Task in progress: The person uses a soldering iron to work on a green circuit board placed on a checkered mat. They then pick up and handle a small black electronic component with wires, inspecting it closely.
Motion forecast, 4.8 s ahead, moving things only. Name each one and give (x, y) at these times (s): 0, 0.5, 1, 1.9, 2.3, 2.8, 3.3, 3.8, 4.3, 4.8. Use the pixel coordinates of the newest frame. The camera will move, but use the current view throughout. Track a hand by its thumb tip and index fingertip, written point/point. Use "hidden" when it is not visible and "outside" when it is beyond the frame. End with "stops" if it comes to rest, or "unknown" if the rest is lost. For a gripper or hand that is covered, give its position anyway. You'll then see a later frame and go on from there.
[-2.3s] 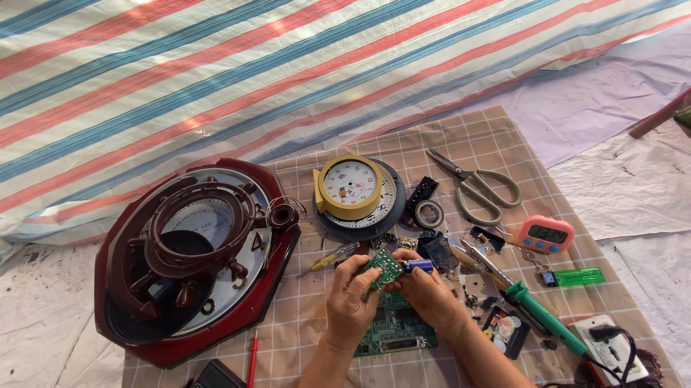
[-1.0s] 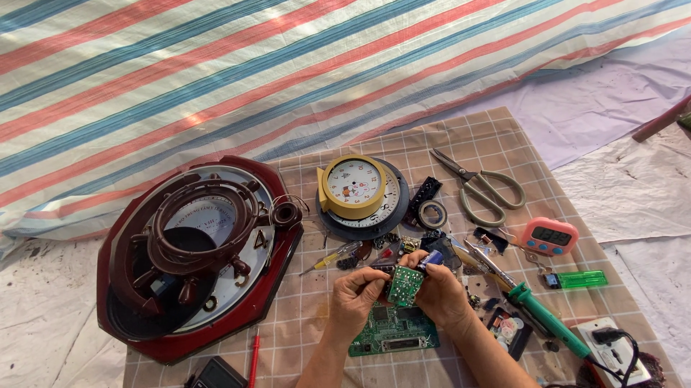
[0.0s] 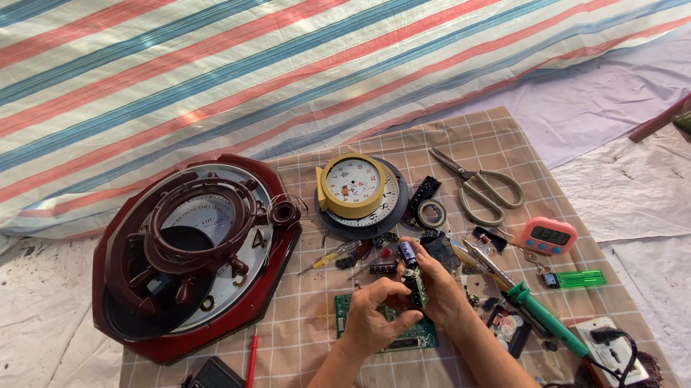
small circuit board with blue capacitor: (415, 282) (398, 276) (393, 270) (426, 332) (433, 369) (409, 362) (313, 321) (307, 325) stops
large green circuit board: (384, 322) (384, 322) (384, 322) (384, 322) (384, 322) (384, 322) (384, 322) (384, 322) (397, 333) (372, 312)
black clock movement with white gears: (506, 329) (506, 329) (506, 329) (506, 329) (506, 329) (503, 325) (490, 341) (449, 364) (449, 372) (446, 375)
left hand: (422, 311)/(406, 294) (393, 286)/(388, 263) (373, 278)/(368, 251) (404, 328)/(406, 300) (428, 379)/(422, 355) (399, 375)/(393, 346) (309, 336)/(292, 318) (374, 356)/(369, 337) (382, 367)/(376, 353) (361, 348)/(355, 333)
right hand: (418, 254)/(402, 240) (418, 261)/(411, 229) (396, 283)/(389, 266) (441, 351)/(434, 327) (453, 374)/(451, 351) (492, 353)/(508, 310) (495, 367)/(490, 314) (448, 386)/(446, 338) outside/(444, 347) outside/(444, 351)

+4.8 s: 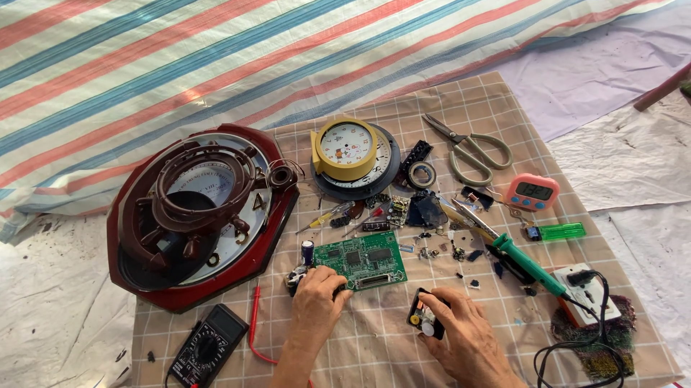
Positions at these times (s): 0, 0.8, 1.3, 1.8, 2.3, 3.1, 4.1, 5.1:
black clock movement with white gears: (425, 315) (404, 299) (403, 290) (409, 295) (419, 310) (414, 294) (404, 298) (402, 289)
left hand: (350, 295)/(345, 282) (393, 286)/(402, 273) (392, 285)/(397, 267) (398, 288)/(402, 271) (385, 286)/(412, 286) (395, 283)/(407, 268) (387, 286)/(420, 280) (385, 280)/(411, 272)
right hand: (429, 339)/(424, 294) (406, 324)/(412, 282) (414, 313)/(419, 300) (417, 319)/(424, 272) (428, 332)/(420, 283) (419, 318)/(422, 272) (416, 322)/(412, 278) (427, 307)/(422, 290)

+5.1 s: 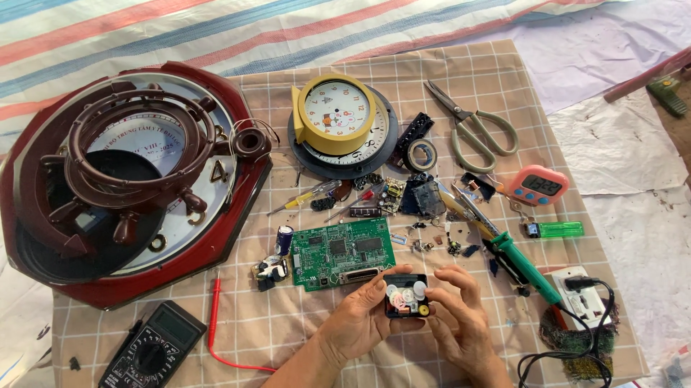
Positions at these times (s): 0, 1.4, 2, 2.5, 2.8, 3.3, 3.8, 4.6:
black clock movement with white gears: (406, 295) (407, 297) (407, 297) (410, 305) stops
left hand: (383, 281)/(411, 270) (387, 283)/(412, 272) (388, 283)/(414, 274) (394, 287)/(419, 279) (397, 287)/(422, 285) stops
right hand: (433, 316)/(427, 295) (418, 329)/(402, 303) (423, 335)/(407, 309) (421, 332)/(406, 298) (422, 331)/(406, 296) (431, 333)/(411, 306) (419, 340)/(400, 307) (424, 328)/(412, 293)

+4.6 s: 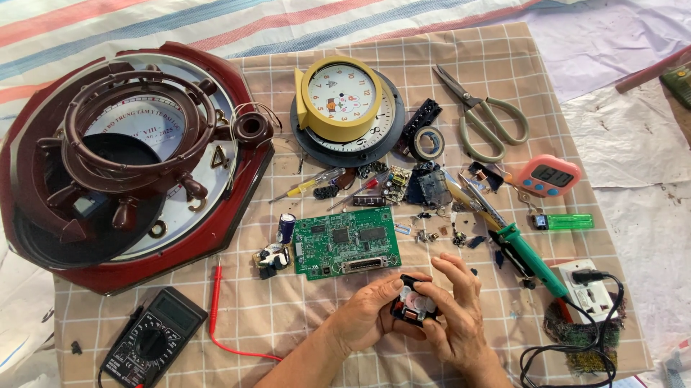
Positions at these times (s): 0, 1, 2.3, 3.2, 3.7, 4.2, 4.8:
right hand: (430, 322)/(417, 286) (417, 324)/(410, 288) (442, 304)/(435, 283) (418, 320)/(428, 284) (420, 325)/(429, 286) (449, 320)/(432, 295) (446, 321)/(429, 295)

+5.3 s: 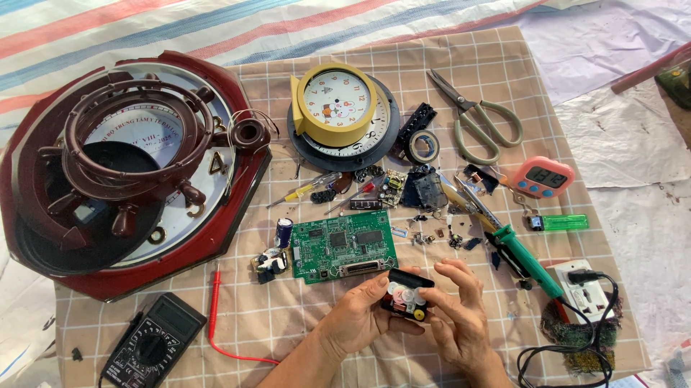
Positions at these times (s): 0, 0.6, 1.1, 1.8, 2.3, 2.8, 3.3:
right hand: (438, 319)/(422, 293) (430, 324)/(418, 299) (426, 327)/(412, 294) (415, 324)/(424, 290) (434, 327)/(428, 309) (429, 313)/(426, 306) (441, 307)/(438, 300)

